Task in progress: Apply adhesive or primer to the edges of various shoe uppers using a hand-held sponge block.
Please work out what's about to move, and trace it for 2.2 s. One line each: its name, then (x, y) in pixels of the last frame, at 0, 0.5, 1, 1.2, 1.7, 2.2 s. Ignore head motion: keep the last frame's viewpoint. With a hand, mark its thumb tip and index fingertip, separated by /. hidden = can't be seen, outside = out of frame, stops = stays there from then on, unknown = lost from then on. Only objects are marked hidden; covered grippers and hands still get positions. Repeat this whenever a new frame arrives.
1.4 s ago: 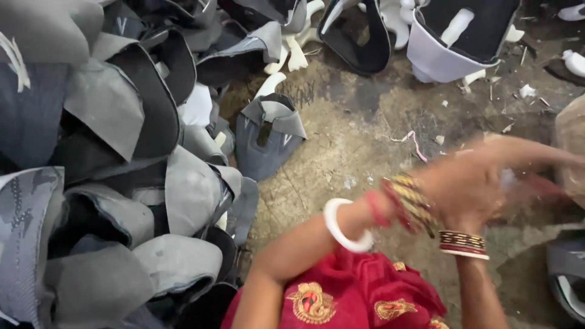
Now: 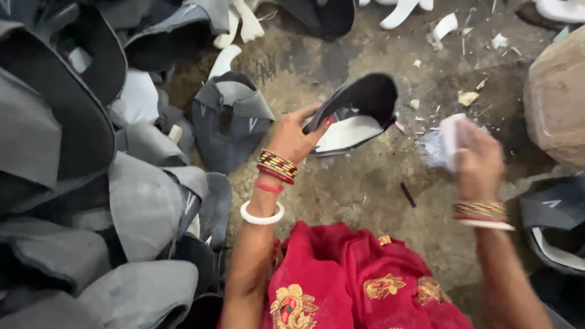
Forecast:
grey shoe upper with black lining and white insert: (355, 114) (338, 114) (356, 94) (361, 98) (361, 91) (363, 91)
whitish sponge block: (454, 142) (495, 135) (546, 126) (460, 138) (371, 127) hidden
left hand: (325, 119)/(322, 101) (309, 110)/(314, 108) (331, 94)/(334, 88) (337, 93)/(343, 88) (344, 100)/(340, 85) (344, 111)/(340, 95)

